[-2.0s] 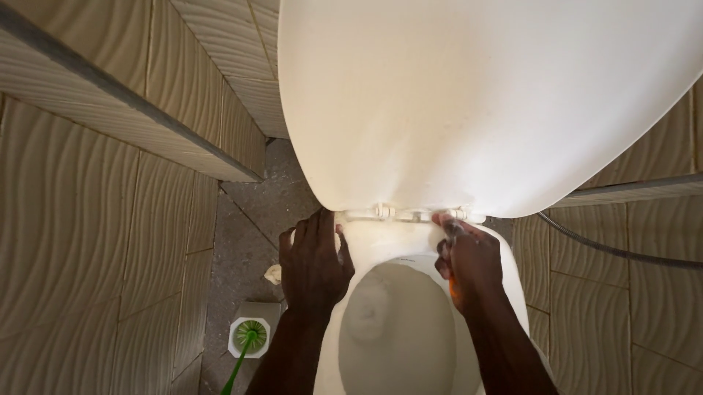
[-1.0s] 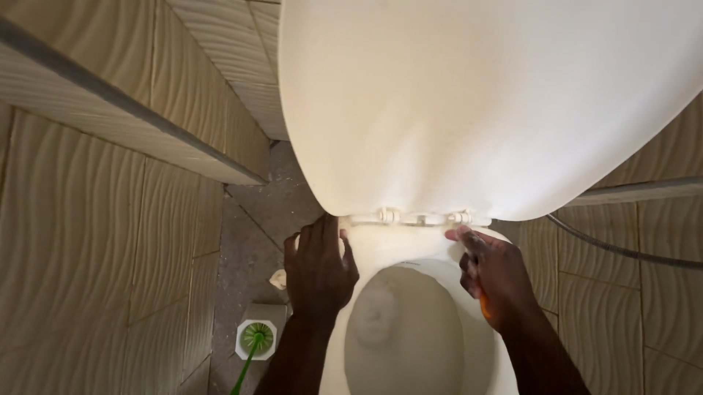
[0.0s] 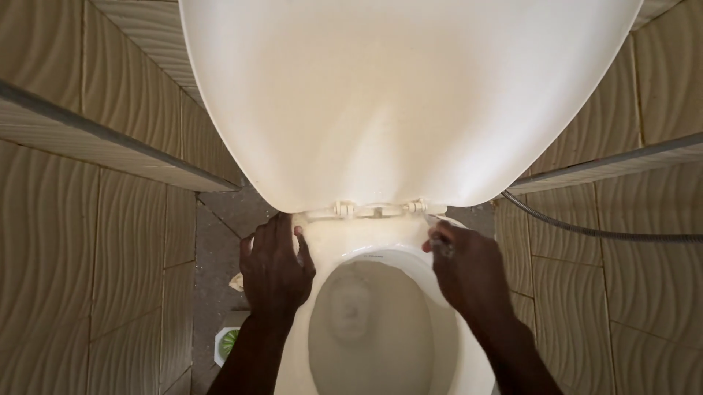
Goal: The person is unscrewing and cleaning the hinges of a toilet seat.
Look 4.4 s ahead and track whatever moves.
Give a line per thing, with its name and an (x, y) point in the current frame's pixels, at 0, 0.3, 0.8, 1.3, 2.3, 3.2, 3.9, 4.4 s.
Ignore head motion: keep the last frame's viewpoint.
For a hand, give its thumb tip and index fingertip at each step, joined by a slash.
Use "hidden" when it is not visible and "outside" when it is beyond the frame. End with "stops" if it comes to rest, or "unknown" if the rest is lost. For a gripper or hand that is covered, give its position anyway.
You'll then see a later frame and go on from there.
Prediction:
small orange-handled metal tool: (438, 238) (435, 232) (429, 231) (433, 233) (429, 234) (440, 225) (432, 231) (434, 223)
right hand: (434, 238)/(429, 244) (432, 238)/(429, 226) (422, 234)/(423, 226) (426, 233)/(420, 229) (423, 219)/(414, 216) (435, 225)/(434, 215) (429, 232)/(427, 219) (431, 224)/(429, 217)

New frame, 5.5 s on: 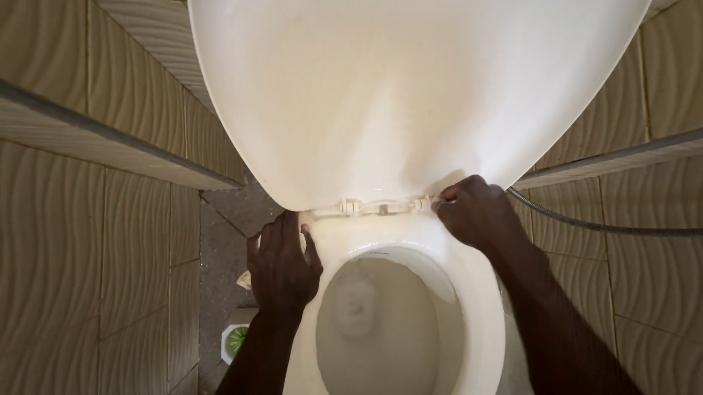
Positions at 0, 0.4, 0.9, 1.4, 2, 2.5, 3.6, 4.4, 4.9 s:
small orange-handled metal tool: (440, 201) (441, 199) (434, 189) (438, 181) (397, 192) (386, 197) (307, 167) (297, 267) (285, 253)
off-white cleaning rag: (245, 280) (247, 281) (247, 278) (248, 277) (244, 280) (245, 280) (245, 279) (343, 273) (422, 221)
left hand: (305, 230)/(295, 208) (308, 230)/(298, 208) (309, 230)/(298, 207) (309, 230)/(299, 208) (306, 233)/(297, 210) (306, 232)/(296, 209) (308, 232)/(301, 216) (321, 252)/(341, 246) (290, 237)/(319, 236)
right hand: (437, 205)/(445, 206) (436, 209)/(444, 201) (450, 189)/(452, 187) (453, 182)/(457, 182) (402, 201)/(392, 194) (399, 203)/(395, 198) (313, 179)/(306, 167) (321, 285)/(315, 274) (401, 236)/(418, 211)

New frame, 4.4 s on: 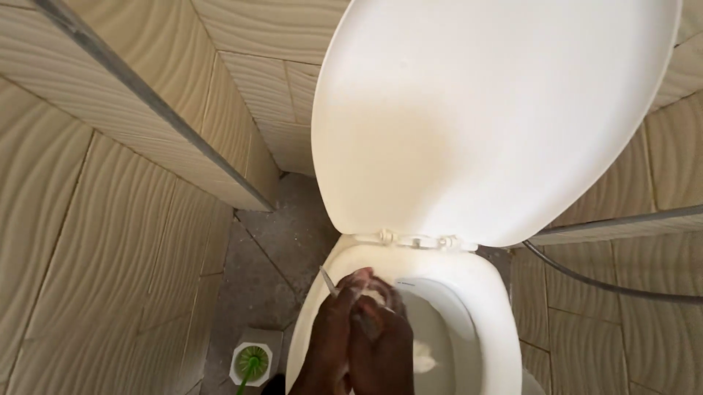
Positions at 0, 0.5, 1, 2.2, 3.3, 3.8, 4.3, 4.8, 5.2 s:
small orange-handled metal tool: (333, 289) (324, 274) (341, 274) (343, 272) (340, 271) (343, 270) (342, 279) stops
off-white cleaning rag: (376, 298) (449, 260) (436, 248) (451, 253) (467, 261) (412, 247) (416, 273) (404, 250) (402, 249)
left hand: (357, 277)/(374, 274) (332, 259)/(355, 262) (365, 302)/(337, 265) (360, 297)/(333, 268) (362, 302)/(333, 280) (355, 293)/(334, 264) (360, 302)/(332, 274) (365, 300)/(338, 269) (366, 301)/(335, 268)
right hand: (357, 307)/(351, 296) (429, 272)/(445, 250) (433, 251)/(429, 241) (451, 258)/(457, 239) (463, 270)/(461, 256) (399, 260)/(405, 244) (415, 285)/(410, 266) (412, 271)/(404, 249) (405, 263)/(401, 239)

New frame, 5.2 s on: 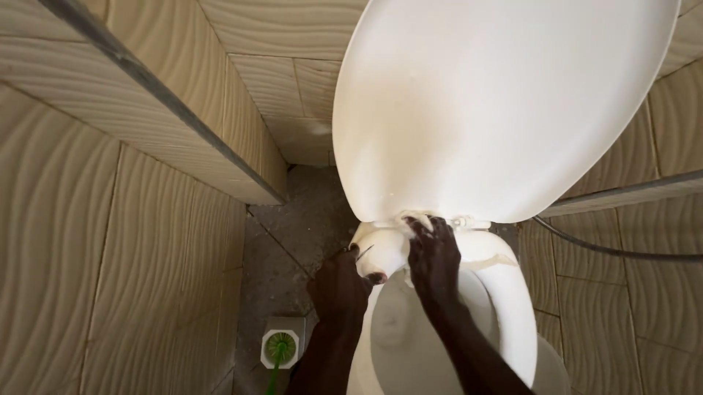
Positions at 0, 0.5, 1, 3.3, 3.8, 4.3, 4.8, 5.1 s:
small orange-handled metal tool: (360, 257) (358, 256) (356, 251) hidden (371, 223) (394, 215) (399, 213) (381, 222)
off-white cleaning rag: (415, 224) (421, 235) (391, 227) (442, 327) (421, 305) stops
left hand: (384, 276)/(352, 248) (384, 277)/(352, 247) (387, 275)/(350, 246) (363, 321)/(328, 343) (373, 207)/(399, 199) (379, 229)/(353, 233) (383, 242)/(351, 240) (383, 242)/(352, 242)
right hand: (418, 237)/(413, 215) (432, 254)/(418, 235) (395, 245)/(380, 228) (453, 375)/(444, 335) (384, 258)/(381, 238) (413, 216)/(392, 209) (412, 219)/(394, 211) (401, 224)/(386, 219)

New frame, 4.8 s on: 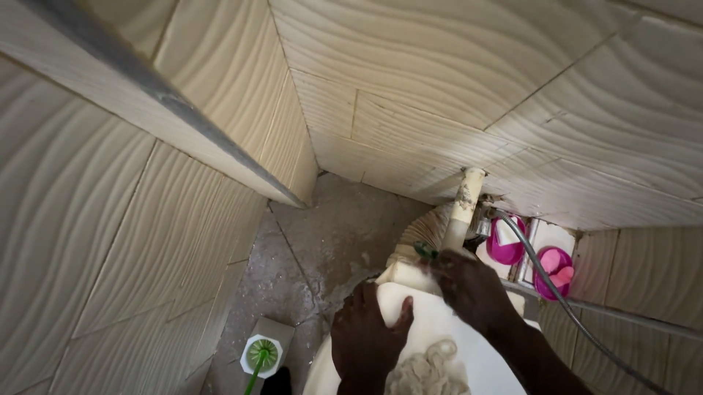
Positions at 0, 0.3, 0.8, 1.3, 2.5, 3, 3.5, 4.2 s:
small orange-handled metal tool: (431, 270) (411, 277) (423, 271) (430, 264) (423, 267) (418, 271) (427, 278) (452, 275)
right hand: (443, 281)/(426, 266) (432, 286)/(417, 274) (438, 273)/(418, 269) (436, 266)/(421, 259) (433, 279)/(417, 270) (430, 273)/(418, 268) (443, 291)/(426, 287) (457, 282)/(449, 276)

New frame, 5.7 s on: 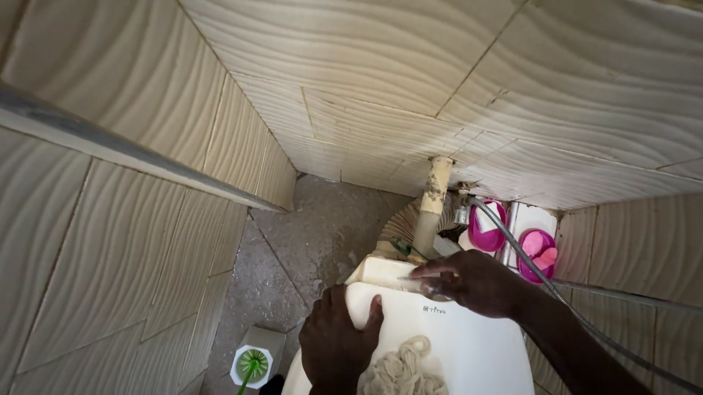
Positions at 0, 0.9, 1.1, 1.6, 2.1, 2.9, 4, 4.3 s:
small orange-handled metal tool: (417, 279) (423, 288) (412, 271) (413, 275) (414, 263) (405, 259) (403, 261) (388, 280)
right hand: (426, 287)/(418, 279) (435, 293)/(420, 280) (429, 287)/(408, 269) (423, 275)/(409, 267) (421, 271)/(408, 259) (409, 273)/(400, 267) (416, 275)/(403, 261) (394, 274)/(386, 272)

